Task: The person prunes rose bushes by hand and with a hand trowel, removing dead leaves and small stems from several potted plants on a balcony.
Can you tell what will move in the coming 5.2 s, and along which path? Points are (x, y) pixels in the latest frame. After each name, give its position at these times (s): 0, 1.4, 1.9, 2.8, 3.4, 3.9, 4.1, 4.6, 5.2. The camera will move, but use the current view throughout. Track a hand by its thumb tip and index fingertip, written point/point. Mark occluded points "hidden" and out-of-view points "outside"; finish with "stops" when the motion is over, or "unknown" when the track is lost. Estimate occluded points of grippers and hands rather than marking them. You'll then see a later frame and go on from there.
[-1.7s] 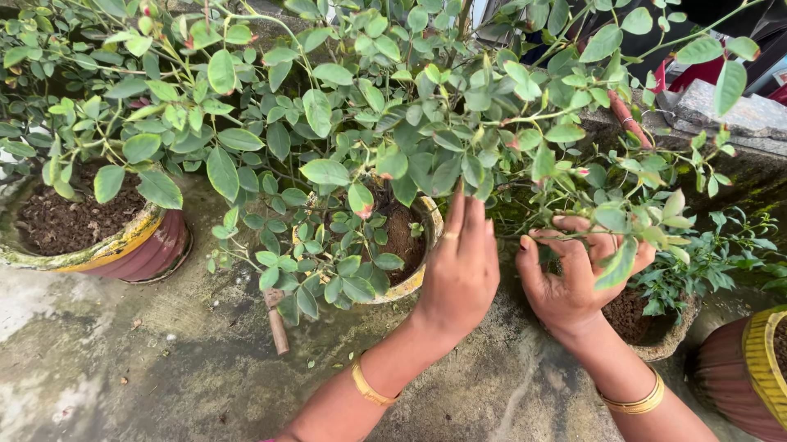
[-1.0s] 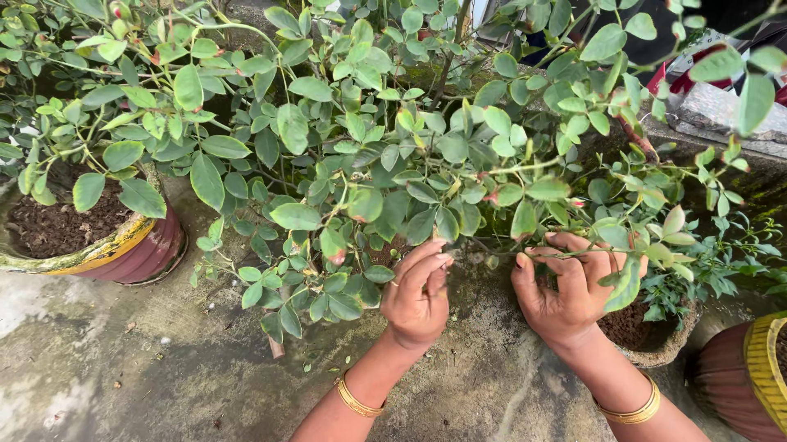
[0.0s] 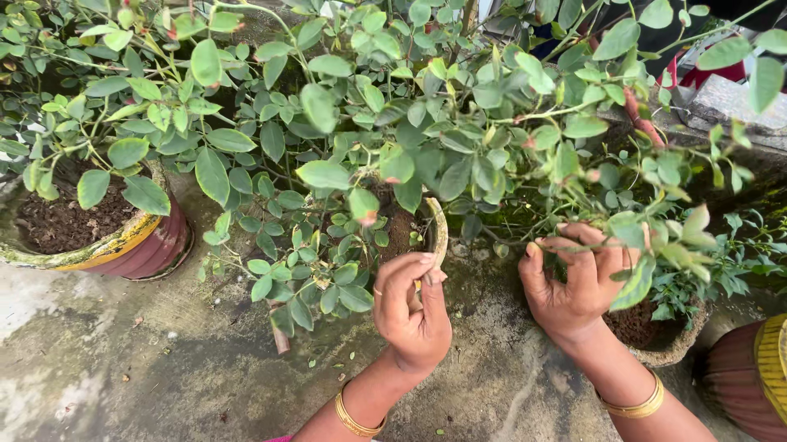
leafy rose branch: (625, 246) (624, 244) (624, 240) (620, 245) (599, 248) (601, 247) (598, 248) (603, 244) (594, 244)
left hand: (431, 272)/(424, 257) (441, 196)/(432, 185) (409, 204)/(410, 200) (426, 186)/(425, 190) (429, 195)/(436, 199) (425, 189)/(418, 192) (426, 191)/(421, 193) (431, 227)/(428, 231) (419, 252)/(425, 254)
right hand: (534, 247)/(551, 249) (528, 241)/(546, 242) (528, 239)/(545, 241) (530, 242)/(547, 243) (517, 244)/(531, 245) stops

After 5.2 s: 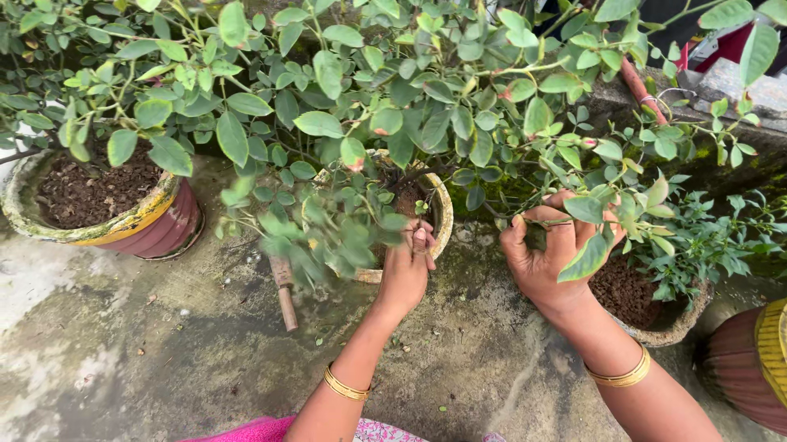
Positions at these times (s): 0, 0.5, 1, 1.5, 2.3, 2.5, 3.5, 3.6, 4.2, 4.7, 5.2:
leafy rose branch: (593, 217) (597, 207) (583, 190) (571, 246) (609, 252) (612, 251) (641, 267) (645, 271) (647, 264) (650, 270) (634, 265)
left hand: (422, 233)/(429, 235) (317, 269)/(323, 263) (300, 269)/(283, 265) (383, 255)/(386, 242) (407, 240)/(395, 225) (342, 199)/(335, 182) (361, 125)/(378, 120) (361, 127)/(377, 122) (354, 130)/(368, 131) stops
right hand: (515, 218)/(532, 216) (526, 218)/(545, 220) (526, 206)/(549, 213) (514, 235)/(529, 240) (526, 230)/(541, 230) (524, 231)/(542, 230) (533, 244)/(558, 243) (536, 241)/(570, 241) (539, 233)/(569, 240) (537, 236)/(577, 257) (533, 233)/(557, 234)

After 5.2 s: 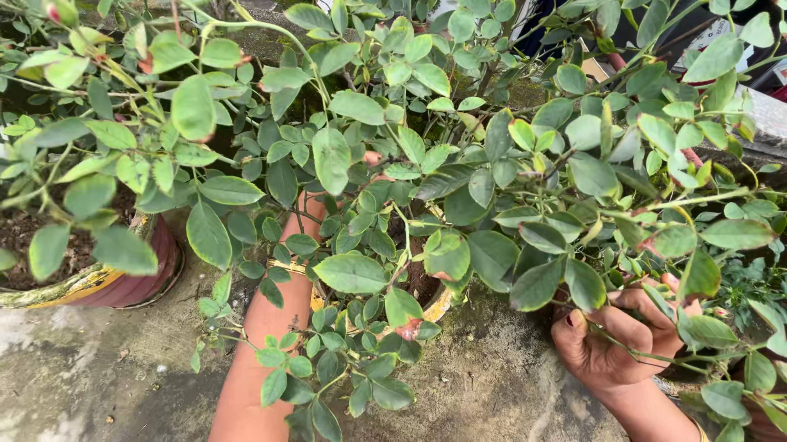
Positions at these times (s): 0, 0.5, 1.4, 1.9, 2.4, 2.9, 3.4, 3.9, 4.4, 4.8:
leafy rose branch: (706, 363) (703, 364) (704, 369) (670, 368) (615, 349) (629, 345) (702, 339) (574, 405) (525, 427) (462, 395)
left hand: (359, 160)/(372, 156) (359, 162)/(374, 161) (360, 176)/(381, 158) (300, 208)/(313, 199) (256, 250)/(249, 251) (272, 275)/(264, 278) (347, 288)/(346, 268) (466, 335)/(471, 312) (522, 389)/(545, 359) (512, 363)/(529, 340)
right hand: (571, 305)/(604, 312) (569, 299)/(622, 323) (571, 314)/(601, 318) (557, 314)/(585, 315) (542, 321)/(569, 336) (555, 316)/(576, 329) (585, 309)/(611, 311) (537, 339)/(558, 352) (531, 373)/(538, 357) outside/(591, 435)

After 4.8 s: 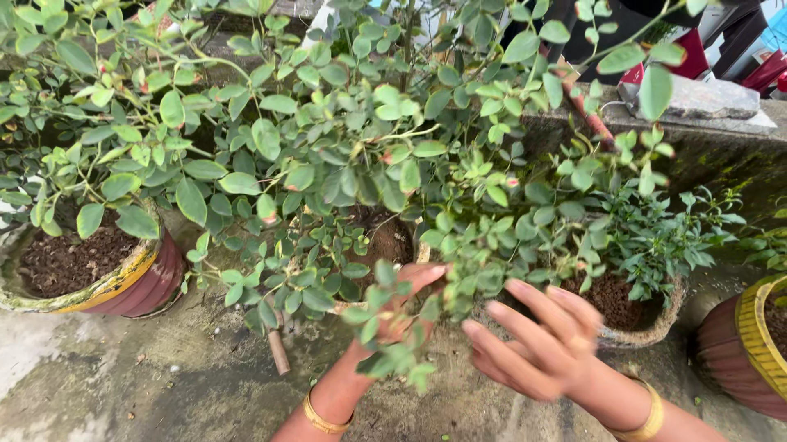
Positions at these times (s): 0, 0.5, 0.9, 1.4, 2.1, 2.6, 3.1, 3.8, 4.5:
leafy rose branch: (393, 325) (351, 365) hidden hidden hidden (322, 382) (320, 358) (314, 332) (312, 308)
left hand: (438, 300)/(437, 272) (417, 323)/(402, 290) (414, 319)/(405, 288) (417, 319)/(413, 295) (415, 329)/(418, 319) (374, 335)/(380, 329) (368, 323)/(374, 305) (347, 322)/(300, 298) (248, 222)/(236, 212)
right hand: (474, 341)/(471, 325) (558, 156)/(556, 154) (442, 131)/(441, 121) (412, 113)/(407, 87) (431, 108)/(428, 110) (457, 144)/(449, 138) (472, 161)/(462, 151) (581, 137)/(573, 131) (753, 134)/(734, 124)

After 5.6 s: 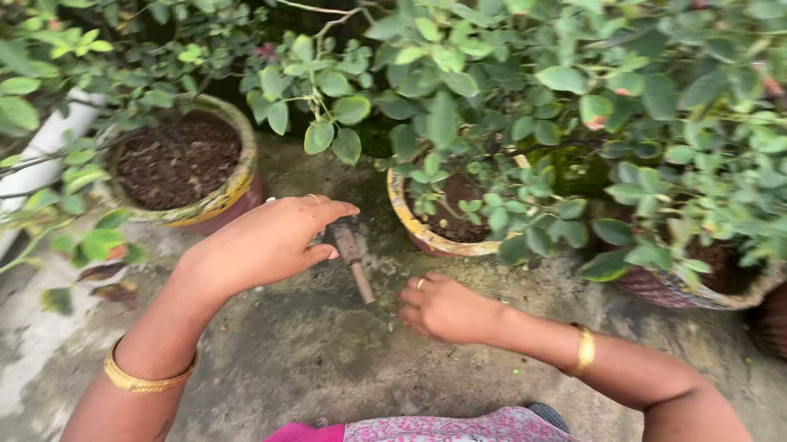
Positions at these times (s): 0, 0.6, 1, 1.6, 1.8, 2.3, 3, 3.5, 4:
hand trowel with wooden handle: (353, 258) (351, 255) (371, 275) (521, 334) (448, 310) (496, 302) (453, 297) (489, 323) (398, 302)
left hand: (333, 256)/(354, 206) (284, 238)/(288, 186) (292, 238)/(301, 189) (298, 236)/(307, 191) (296, 236)/(305, 192) (297, 240)/(306, 198) (302, 230)/(309, 189) (296, 235)/(303, 195) (295, 235)/(301, 194)
right hand: (413, 329)/(403, 313) (349, 281)/(371, 260) (373, 299)/(384, 292) (487, 342)/(501, 346) (426, 334)/(442, 332) (473, 323)/(491, 320) (440, 327)/(455, 320) (458, 341)/(469, 349) (366, 316)/(383, 319)

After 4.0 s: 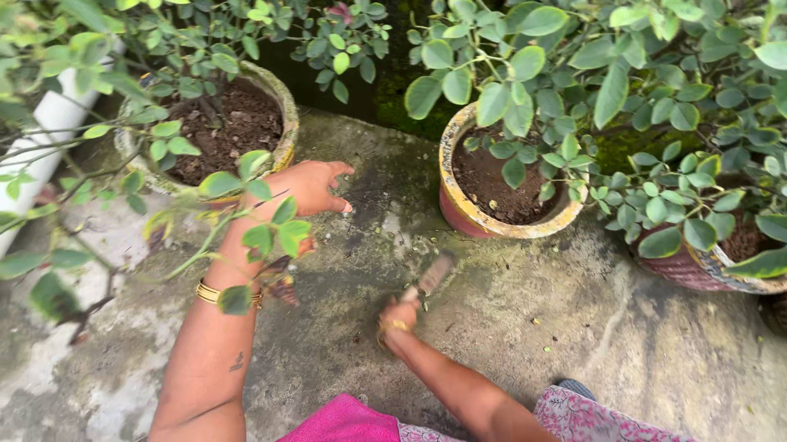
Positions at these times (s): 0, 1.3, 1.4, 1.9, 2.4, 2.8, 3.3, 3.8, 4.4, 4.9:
hand trowel with wooden handle: (425, 282) (369, 309) (330, 353) (385, 250) (291, 294) (375, 204) (413, 227) (389, 245) (396, 243) hidden
left hand: (346, 211)/(349, 168) (326, 203)/(328, 158) (327, 202)/(329, 156) (310, 198)/(309, 152) (297, 193)/(294, 148) (295, 191)/(291, 145) (298, 192)/(296, 147) (301, 189)/(296, 144) (305, 191)/(302, 146) (286, 198)/(276, 167)
right hand: (391, 295)/(408, 299) (385, 329)/(395, 319) (369, 363)/(377, 350) (383, 254)/(386, 245) (319, 312)/(332, 306) (389, 230)/(400, 223) (429, 251)/(442, 249) (407, 266)/(418, 253) (408, 262)/(424, 256) (350, 209)/(341, 195)

